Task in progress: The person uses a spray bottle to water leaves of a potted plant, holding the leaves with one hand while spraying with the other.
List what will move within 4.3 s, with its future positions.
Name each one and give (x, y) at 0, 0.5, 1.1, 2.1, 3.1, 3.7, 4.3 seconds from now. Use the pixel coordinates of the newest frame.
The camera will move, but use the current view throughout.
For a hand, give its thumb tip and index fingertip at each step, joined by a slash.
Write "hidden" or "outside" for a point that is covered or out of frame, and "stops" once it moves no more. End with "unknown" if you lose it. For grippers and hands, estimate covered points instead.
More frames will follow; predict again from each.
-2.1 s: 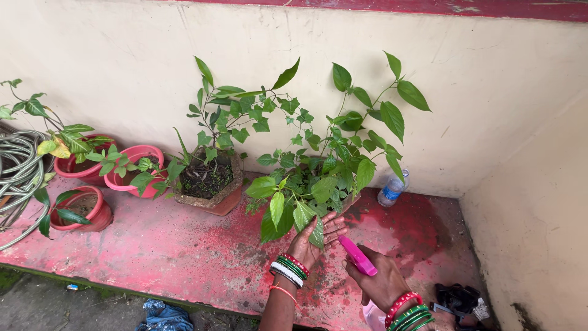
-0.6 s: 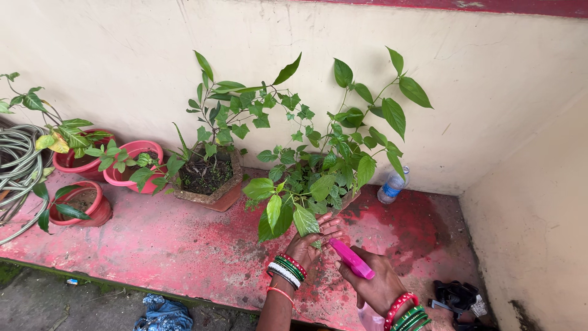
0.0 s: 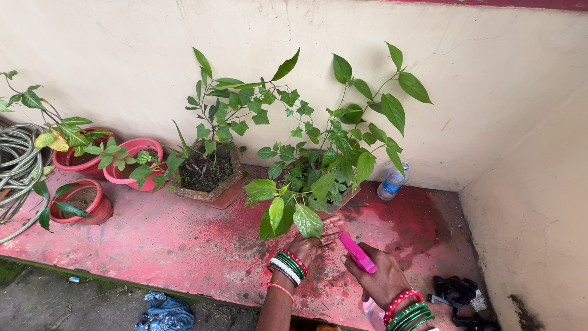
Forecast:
pink spray bottle: (366, 265) (367, 264) (367, 267) (362, 262) (363, 264) (363, 270) (347, 269)
left hand: (324, 245)/(335, 219) (323, 241)/(316, 208) (306, 211)/(290, 198) (303, 218)/(300, 211) (304, 229)/(298, 215) (300, 235)/(295, 226) (306, 219)/(302, 213)
right hand: (346, 260)/(351, 262) (344, 259)/(350, 261) (346, 260)/(350, 260) (338, 253)/(344, 252) (342, 256)/(346, 255) (342, 262)/(344, 256) (328, 259)/(332, 256)

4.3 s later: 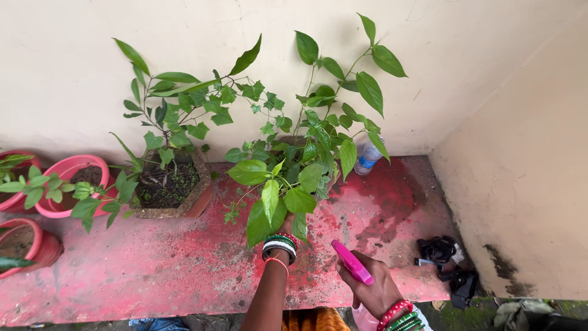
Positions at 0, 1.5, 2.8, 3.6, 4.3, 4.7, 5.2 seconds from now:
pink spray bottle: (361, 274) (357, 239) (355, 243) (365, 255) (363, 253) stops
left hand: (298, 218)/(291, 212) (300, 213)/(298, 210) (301, 227)/(298, 219) (319, 240)/(306, 225) (314, 237)/(306, 228) (314, 240)/(305, 230) (313, 243)/(306, 232)
right hand: (340, 269)/(341, 262) (343, 244)/(343, 240) (343, 247)/(344, 246) (354, 263)/(355, 257) (351, 259)/(352, 257) (348, 254)/(350, 252) (348, 255)/(351, 253)

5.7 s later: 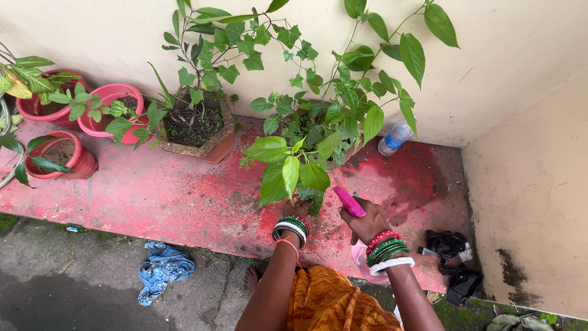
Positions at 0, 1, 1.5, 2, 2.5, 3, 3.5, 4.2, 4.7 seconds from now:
left hand: (310, 201)/(306, 194) (315, 205)/(309, 198) (305, 204)/(307, 202) (314, 213)/(310, 204) (308, 205)/(309, 206) (302, 209)/(292, 207) (312, 187)/(290, 179) (318, 180)/(305, 180) (309, 182)/(299, 181)

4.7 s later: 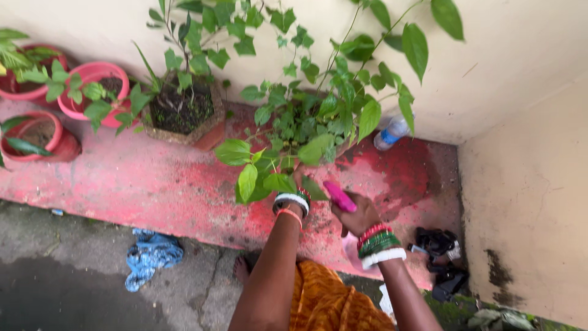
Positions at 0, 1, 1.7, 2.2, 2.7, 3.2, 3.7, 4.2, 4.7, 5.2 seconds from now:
pink spray bottle: (346, 204) (352, 200) (356, 192) (352, 199) stops
left hand: (303, 174)/(293, 172) (297, 175)/(291, 171) (298, 178)/(296, 177) (299, 176)/(299, 176) (297, 174)/(299, 174) (300, 170)/(306, 169) (308, 167)/(311, 160) (303, 169)/(309, 163) unknown

